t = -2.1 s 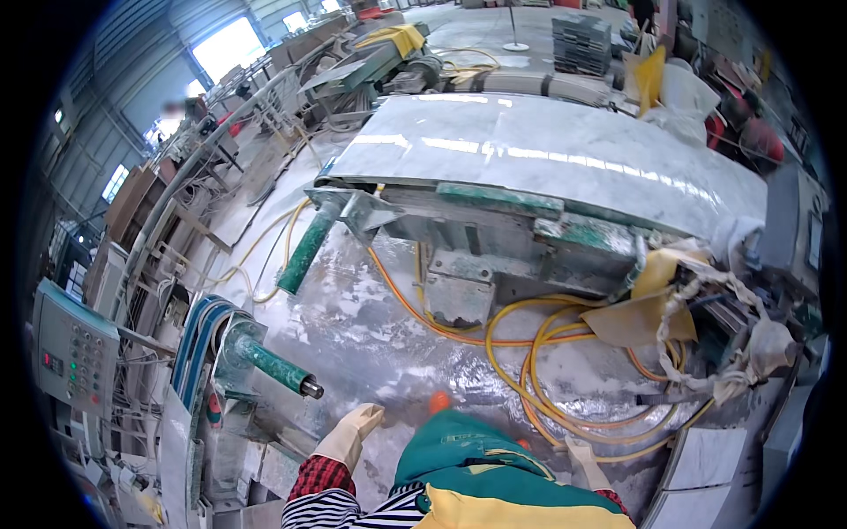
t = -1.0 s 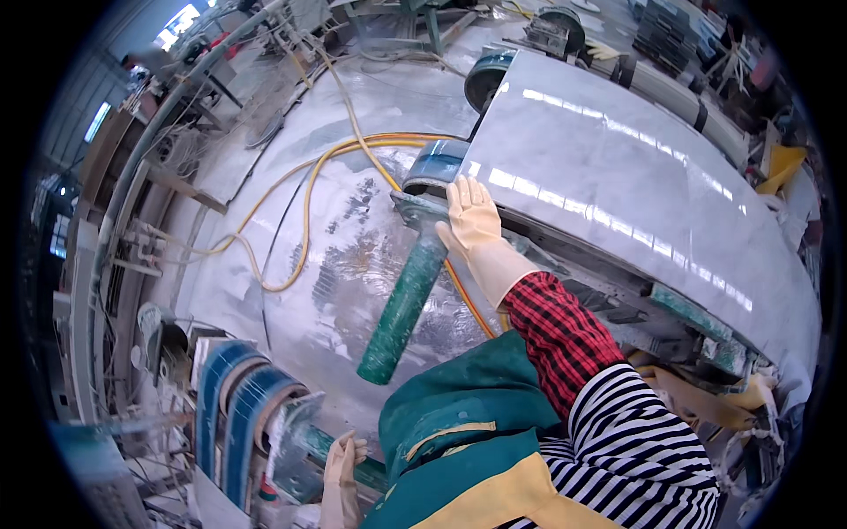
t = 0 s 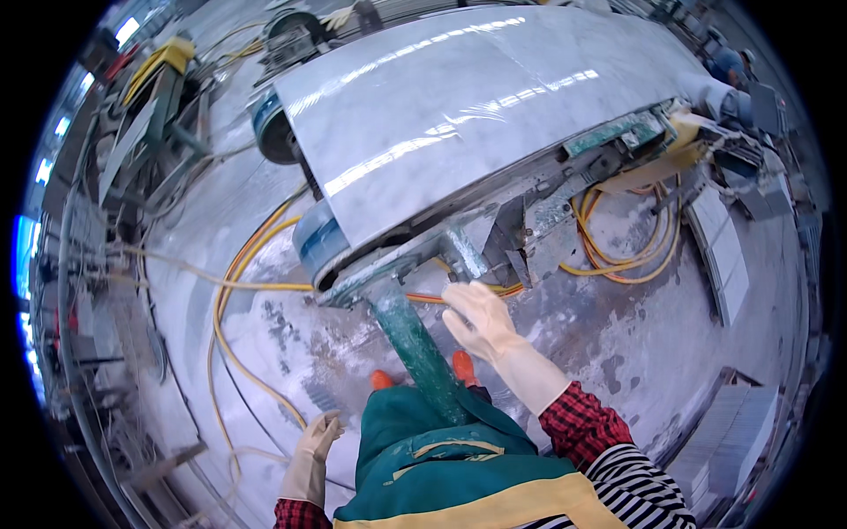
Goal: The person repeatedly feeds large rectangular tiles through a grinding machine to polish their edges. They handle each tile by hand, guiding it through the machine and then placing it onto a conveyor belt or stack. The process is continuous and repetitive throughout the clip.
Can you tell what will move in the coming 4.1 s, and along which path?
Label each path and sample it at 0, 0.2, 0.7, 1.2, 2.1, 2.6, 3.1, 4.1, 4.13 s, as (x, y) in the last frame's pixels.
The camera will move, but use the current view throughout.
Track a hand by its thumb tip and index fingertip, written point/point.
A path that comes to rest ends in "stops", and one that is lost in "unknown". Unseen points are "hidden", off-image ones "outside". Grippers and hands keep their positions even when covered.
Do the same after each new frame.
polished grey-white marble tile: (371, 139) (371, 139) (371, 139) (375, 143) (373, 118) (385, 115) (392, 115) (371, 143) (371, 138)
left hand: (335, 418)/(338, 413) (312, 364)/(316, 360) (300, 207)/(307, 217) (308, 154)/(327, 162) (300, 93)/(313, 116) (297, 78)/(322, 99) (293, 71)/(317, 93) (276, 112)/(282, 136) (275, 108)/(282, 132)
right hand: (450, 314)/(450, 296) (429, 333)/(429, 322) (369, 339)/(372, 328) (386, 332)/(393, 324) (306, 292)/(317, 283) (291, 214)/(301, 203) (278, 194)/(291, 181) (361, 230)/(357, 231) (360, 226)/(355, 228)

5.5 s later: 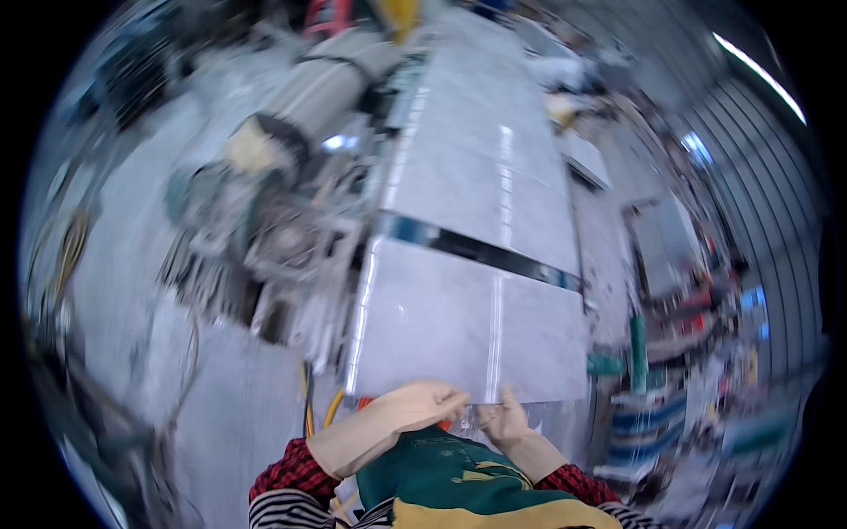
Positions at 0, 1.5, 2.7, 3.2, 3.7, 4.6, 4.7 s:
polished grey-white marble tile: (470, 328) (641, 424) (657, 435) (679, 424) (684, 423) (694, 415) (693, 416)
left hand: (466, 396)/(462, 400) (624, 388)/(612, 393) (639, 397)/(625, 398) (639, 428)/(648, 423) (641, 428)/(649, 428) (660, 414)/(668, 416) (660, 415)/(669, 417)
right hand: (506, 383)/(488, 381) (630, 446)/(622, 444) (621, 473)/(607, 473) (615, 484)/(605, 477) (622, 469)/(611, 460) (652, 449)/(646, 442) (652, 450)/(648, 442)

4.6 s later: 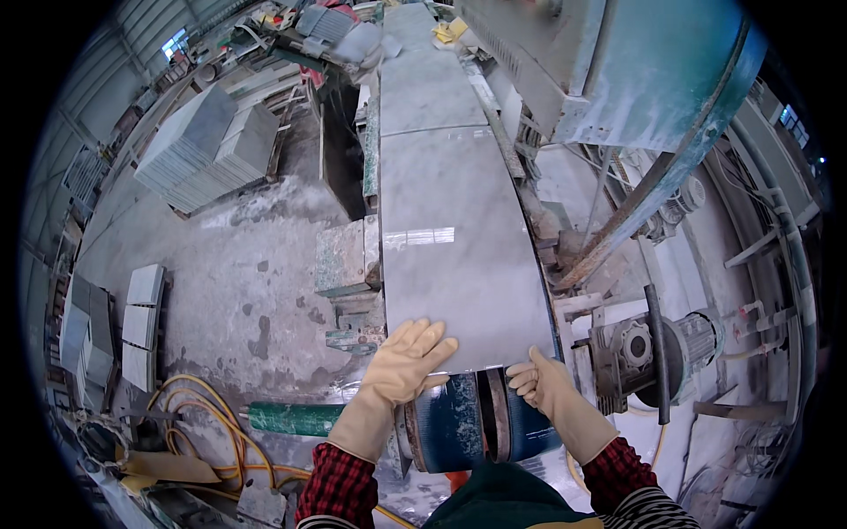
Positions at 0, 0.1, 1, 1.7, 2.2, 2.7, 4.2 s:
polished grey-white marble tile: (457, 245) (462, 240) (382, 283) stops
left hand: (442, 379)/(452, 342) (445, 373)/(454, 336) outside outside outside outside outside
right hand: (533, 343)/(511, 373) (535, 338)/(512, 367) (515, 263)/(501, 281) outside outside outside outside

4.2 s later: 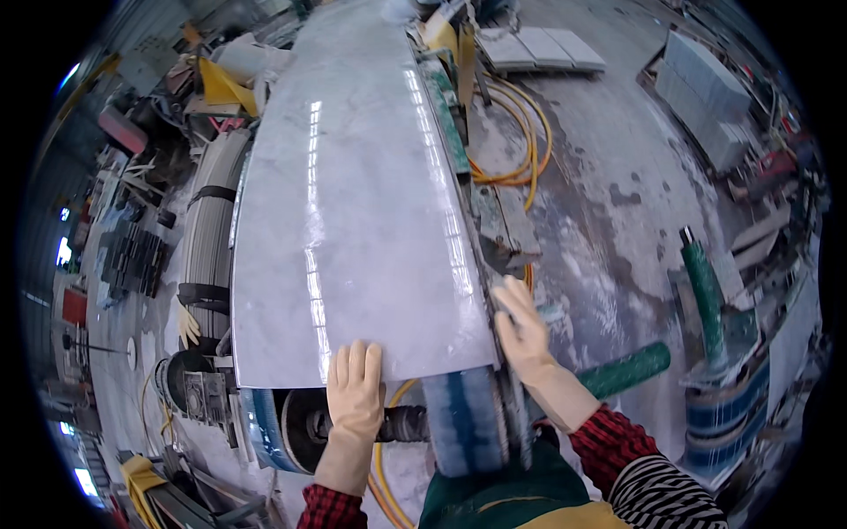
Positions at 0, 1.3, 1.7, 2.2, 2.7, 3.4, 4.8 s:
polished grey-white marble tile: (355, 311) (362, 287) (345, 322) (243, 360) (306, 280) (304, 305) (406, 407)
left hand: (379, 376)/(381, 349) (303, 355)/(330, 302) (345, 359)/(360, 316) (267, 420)/(258, 409) (289, 432)/(286, 427) (267, 408)/(268, 386) (301, 355)/(293, 332)
right hand: (503, 315)/(500, 293) (465, 460)/(455, 447) (354, 384)/(352, 367) (403, 352)/(412, 342) (422, 319)/(427, 316) (422, 337)/(417, 338) (397, 448)/(393, 459)

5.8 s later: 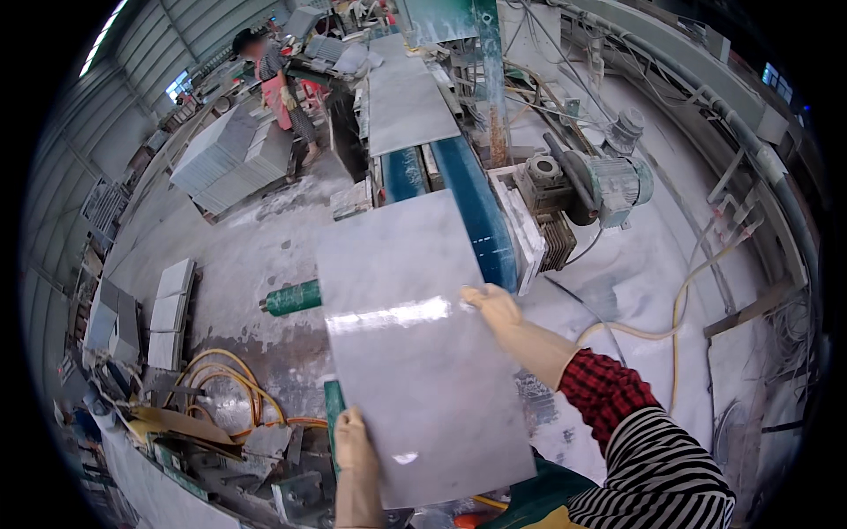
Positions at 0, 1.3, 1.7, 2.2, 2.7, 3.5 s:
polished grey-white marble tile: (417, 344) (448, 268) (448, 244) (441, 229) (436, 215) (438, 209)
left hand: (354, 408)/(365, 412) (387, 293)/(387, 306) (392, 326)/(398, 332) (402, 324)/(416, 329) (397, 312)/(412, 317) (398, 328)/(406, 330)
right hand: (463, 292)/(478, 293) (528, 334)/(523, 351) (529, 301)/(525, 318) (524, 286)/(519, 302) (518, 271)/(513, 289) (523, 274)/(517, 289)

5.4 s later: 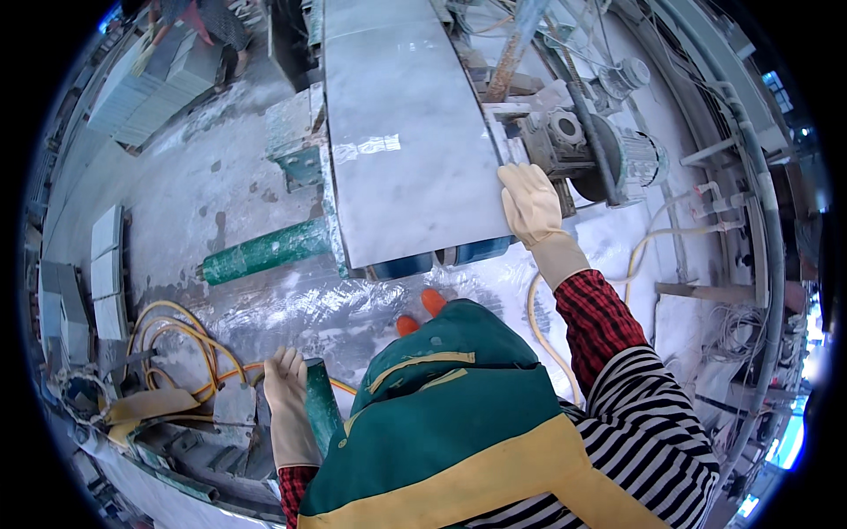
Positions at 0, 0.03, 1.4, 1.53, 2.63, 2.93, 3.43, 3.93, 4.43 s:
left hand: (265, 358)/(283, 348) (266, 358)/(284, 347) (269, 340)/(288, 335) (264, 348)/(277, 342) (314, 510)/(311, 523) (304, 507)/(307, 527) (316, 501)/(322, 525) (309, 506)/(316, 525) (226, 514)/(233, 524)
right hand: (510, 189)/(506, 175) (514, 190)/(510, 176) (469, 201)/(460, 180) (481, 197)/(469, 178) (238, 275)/(233, 281) (213, 309)/(209, 313) (193, 325)/(196, 329) (155, 335)/(160, 335) (134, 372)/(136, 374)

